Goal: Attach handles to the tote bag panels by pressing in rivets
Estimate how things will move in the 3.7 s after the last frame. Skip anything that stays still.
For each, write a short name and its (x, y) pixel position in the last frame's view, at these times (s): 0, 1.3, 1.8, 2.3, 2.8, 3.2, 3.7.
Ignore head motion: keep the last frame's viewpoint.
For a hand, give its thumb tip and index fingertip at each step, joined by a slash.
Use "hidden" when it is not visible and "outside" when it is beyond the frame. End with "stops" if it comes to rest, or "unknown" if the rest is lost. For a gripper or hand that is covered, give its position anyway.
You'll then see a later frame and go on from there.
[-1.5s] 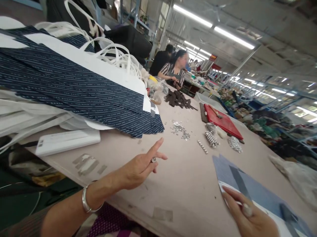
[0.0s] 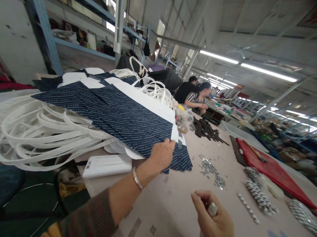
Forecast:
navy and white tote bag panel: (135, 120) outside outside outside outside outside outside
white-wrapped hand pressing tool: (212, 209) hidden outside outside outside outside outside
left hand: (171, 151)/(174, 146) outside (182, 211)/(181, 194) (178, 226)/(179, 213) outside outside outside

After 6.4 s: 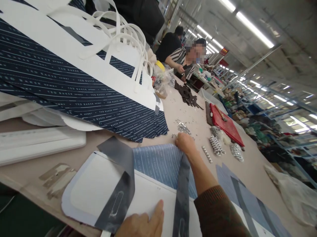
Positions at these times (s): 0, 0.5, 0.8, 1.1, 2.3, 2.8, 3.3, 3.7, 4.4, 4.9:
white-wrapped hand pressing tool: hidden (196, 188) (172, 194) (164, 199) (184, 200) (169, 186) (171, 181) (169, 182) (193, 192) (178, 189)
left hand: (152, 221)/(161, 214) outside/(165, 214) outside/(162, 220) outside/(158, 233) unknown
right hand: (174, 138)/(176, 137) (180, 166)/(176, 165) (166, 188)/(161, 185) (161, 194)/(157, 188) (172, 193)/(169, 189) (161, 185)/(159, 190) (161, 184)/(162, 191) (163, 183)/(162, 189) (186, 170)/(185, 174) (200, 176)/(198, 177)

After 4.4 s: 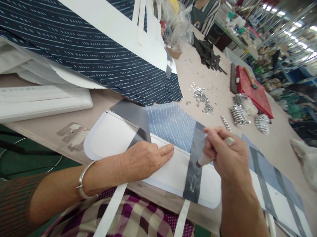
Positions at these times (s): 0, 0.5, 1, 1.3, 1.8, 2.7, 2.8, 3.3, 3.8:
navy and white tote bag panel: (158, 147) (159, 146) (156, 144) (156, 143) (157, 142) (151, 148) (150, 147) (150, 149) (161, 155)
white-wrapped hand pressing tool: (213, 153) (191, 152) (191, 152) (189, 151) (190, 151) (165, 125) (163, 125) (210, 146) (189, 215)
left hand: (161, 158)/(170, 154) (162, 157)/(171, 153) (162, 157)/(171, 153) (163, 158)/(170, 153) (163, 158)/(170, 154) (159, 158)/(163, 159) (157, 158)/(162, 159) (160, 156)/(162, 157) (163, 153)/(161, 156)
right hand: (205, 132)/(203, 136) (218, 141)/(217, 142) (216, 140)/(214, 142) (229, 141)/(219, 140) (226, 142)/(217, 141) (149, 116)/(146, 123) (148, 117)/(145, 125) (217, 121)/(205, 125) (182, 215)/(194, 183)

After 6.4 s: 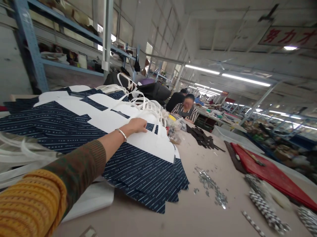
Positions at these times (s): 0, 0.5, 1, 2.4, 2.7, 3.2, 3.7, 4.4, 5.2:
navy and white tote bag panel: (134, 150) outside outside outside outside outside outside outside outside
left hand: (149, 130)/(145, 128) (232, 165)/(224, 163) outside outside outside outside outside outside outside

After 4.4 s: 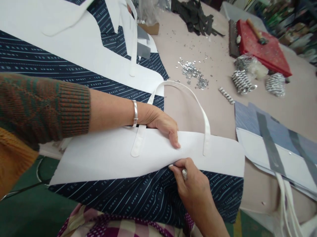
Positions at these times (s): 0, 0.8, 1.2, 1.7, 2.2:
white-wrapped hand pressing tool: (185, 174) (184, 175) (187, 176) (189, 176) (186, 165)
left hand: (180, 149)/(175, 153) (171, 152)/(171, 159) (171, 147)/(172, 155) stops

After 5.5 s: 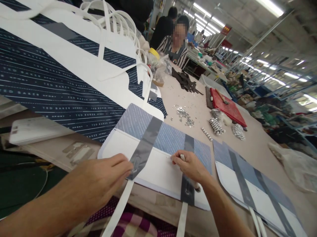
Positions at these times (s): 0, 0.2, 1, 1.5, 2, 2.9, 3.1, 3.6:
white-wrapped hand pressing tool: (188, 168) (182, 161) (187, 166) (178, 154) (176, 152) (183, 158) (183, 159) (181, 154)
right hand: (174, 158)/(175, 163) (173, 159)/(172, 163) (171, 154)/(173, 161) (170, 155)/(168, 158) (169, 155)/(167, 158) (200, 145)/(199, 147) (201, 146)/(199, 147) (204, 141)/(198, 142)

